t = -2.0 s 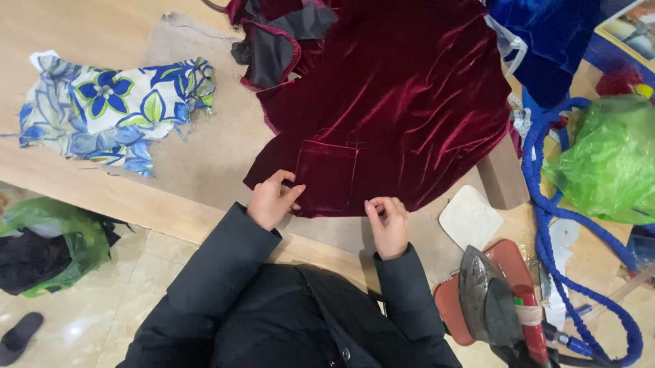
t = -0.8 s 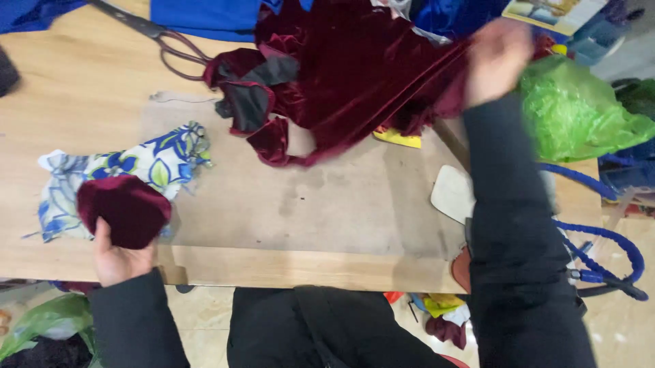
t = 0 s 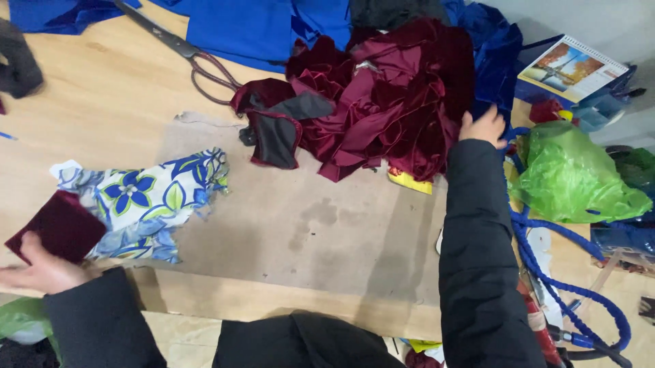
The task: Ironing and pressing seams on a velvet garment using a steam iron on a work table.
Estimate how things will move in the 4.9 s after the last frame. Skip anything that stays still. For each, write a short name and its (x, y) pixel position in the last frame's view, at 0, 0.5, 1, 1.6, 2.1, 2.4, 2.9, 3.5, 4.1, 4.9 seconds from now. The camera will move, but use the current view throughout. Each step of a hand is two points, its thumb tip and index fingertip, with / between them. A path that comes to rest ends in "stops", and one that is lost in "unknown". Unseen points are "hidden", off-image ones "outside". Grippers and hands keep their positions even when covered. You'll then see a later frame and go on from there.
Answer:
large burgundy velvet garment: (363, 128) (378, 123) (399, 123) (509, 142) (495, 121) (442, 120) (389, 143) (344, 162) (323, 193) (320, 196)
left hand: (25, 236)/outside (326, 188)/(321, 149) (316, 132)/(310, 124) (448, 220)/(442, 163) (332, 108)/(357, 82) (313, 101)/(308, 51) unknown
right hand: (467, 113)/(495, 105) (449, 117)/(460, 114) (507, 102)/(502, 95) (636, 166)/(637, 150) outside (567, 127)/(624, 91) unknown

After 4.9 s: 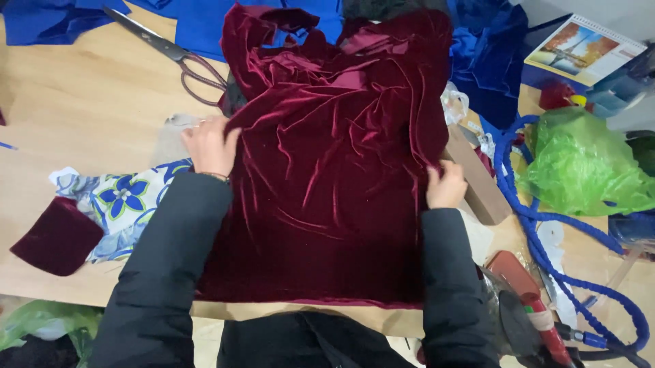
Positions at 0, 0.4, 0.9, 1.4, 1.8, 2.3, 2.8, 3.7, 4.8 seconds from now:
large burgundy velvet garment: (322, 194) (329, 190) (329, 181) stops
burgundy velvet facing piece: hidden hidden hidden hidden (244, 32) (264, 61) (297, 108) (351, 234) (358, 226)
black interfacing strip: (233, 97) (233, 97) (233, 97) (221, 92) (210, 88) (195, 82) (194, 86) (192, 92) (192, 92)
left hand: (238, 132)/(228, 122) (220, 119)/(209, 114) (296, 233)/(301, 200) (262, 90)/(259, 76) (227, 40)/(228, 45) outside outside (319, 226)/(319, 218) (358, 251)/(361, 237)
right hand: (430, 165)/(442, 162) (476, 166)/(488, 162) (374, 230)/(386, 201) (409, 240)/(425, 218) (410, 242)/(424, 221) (330, 283)/(332, 258) (321, 284)/(320, 282) (368, 259)/(391, 230) (405, 227)/(405, 212)

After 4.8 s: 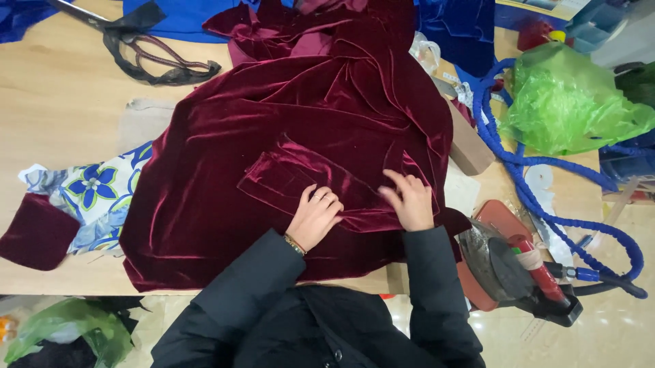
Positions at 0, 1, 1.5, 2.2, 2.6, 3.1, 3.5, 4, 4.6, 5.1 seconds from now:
burgundy velvet facing piece: (327, 189) (298, 198) (294, 202) (277, 243) (291, 230) (313, 228) (318, 216) (331, 209) (336, 220) (335, 223)
left hand: (342, 220)/(343, 206) (360, 208)/(361, 178) (358, 215)/(359, 205) (250, 202)/(247, 197) (315, 291)/(305, 287) (317, 196)/(314, 170) (333, 168)/(330, 164) (338, 161)/(336, 148) (351, 185)/(347, 181) (349, 185)/(344, 178)
right hand: (387, 191)/(385, 176) (384, 195)/(365, 189) (359, 213)/(360, 203) (379, 167)/(375, 165) (363, 213)/(369, 199) (371, 198)/(369, 192) (357, 174)/(364, 167) (365, 169)/(368, 158) (370, 173)/(365, 159) (365, 172)/(365, 170)

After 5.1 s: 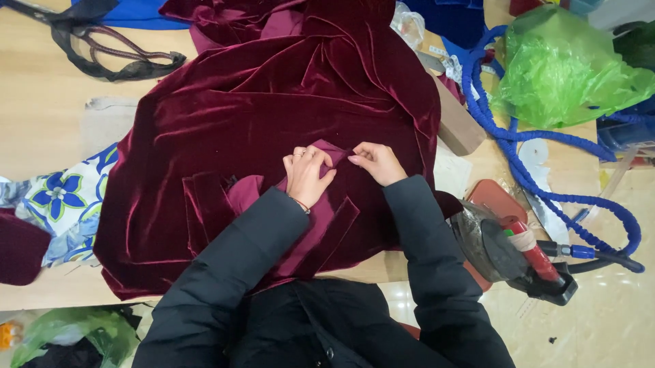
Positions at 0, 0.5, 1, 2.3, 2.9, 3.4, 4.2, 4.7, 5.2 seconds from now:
burgundy velvet facing piece: (309, 223) (210, 204) stops
left hand: (334, 174)/(329, 166) (333, 182)/(343, 172) (332, 184)/(347, 167) (339, 210)/(354, 203) (342, 199)/(349, 170) (347, 190)/(354, 162) (339, 184)/(348, 160) (331, 179)/(343, 162) (333, 176)/(342, 161)
right hand: (350, 159)/(351, 157) (363, 147)/(362, 146) (330, 244)/(338, 206) (425, 208)/(443, 197) (430, 209)/(447, 205) (438, 217)/(443, 219) (389, 194)/(389, 186) (338, 185)/(329, 171) (367, 140)/(358, 131)

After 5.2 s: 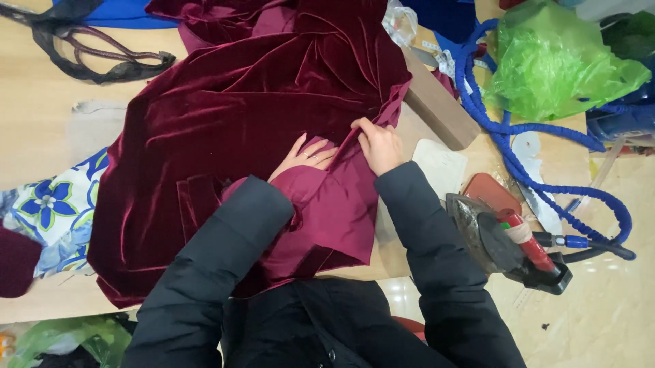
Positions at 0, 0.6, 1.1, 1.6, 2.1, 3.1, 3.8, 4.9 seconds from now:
steam iron with red handle and blue hose: (494, 238) (494, 238) (494, 238) (494, 238) (494, 238) (494, 238) (493, 236) (367, 173)
left hand: (329, 173)/(337, 157) (327, 162)/(333, 149) (335, 174)/(339, 160) (333, 174)/(320, 171) (322, 188)/(311, 167) (329, 226)/(338, 197) (323, 212)/(325, 184) (297, 186)/(301, 171)
right hand: (362, 135)/(353, 127) (358, 126)/(343, 116) (343, 121)/(339, 115) (348, 173)/(343, 154) (339, 190)/(338, 161) (337, 219)/(340, 161) (500, 224)/(515, 214) (357, 163)/(379, 154)

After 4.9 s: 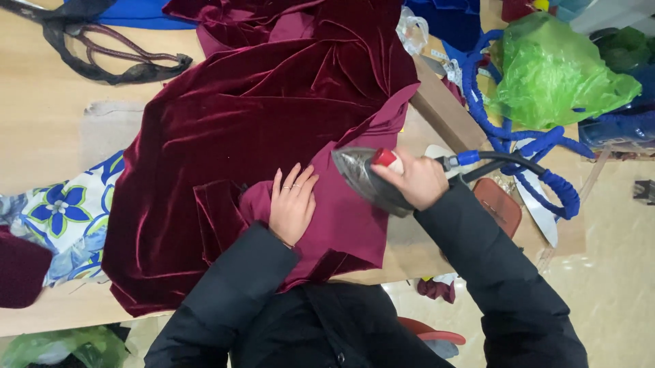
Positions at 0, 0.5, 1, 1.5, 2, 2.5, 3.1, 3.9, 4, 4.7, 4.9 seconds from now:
steam iron with red handle and blue hose: (381, 179) (374, 202) (373, 208) (358, 163) (376, 225) (355, 163) (367, 208) (373, 217) (383, 224) (498, 236) (500, 239)
left hand: (312, 191)/(317, 176) (306, 190)/(315, 176) (301, 187)/(311, 175) (298, 185)/(305, 175) (299, 184)/(305, 178) (300, 184)/(305, 178) (300, 183)/(304, 177) (296, 181)/(300, 176) (298, 181)/(302, 176) (304, 183)/(300, 176) (298, 181)/(299, 178)
right hand: (374, 169)/(394, 160) (369, 200)/(390, 187) (366, 217)/(389, 199) (352, 154)/(374, 143) (374, 235)/(395, 215) (347, 162)/(373, 144) (363, 216)/(386, 195) (367, 224)/(391, 205) (378, 231)/(401, 211) (526, 212)/(519, 220) (533, 209)/(535, 206)

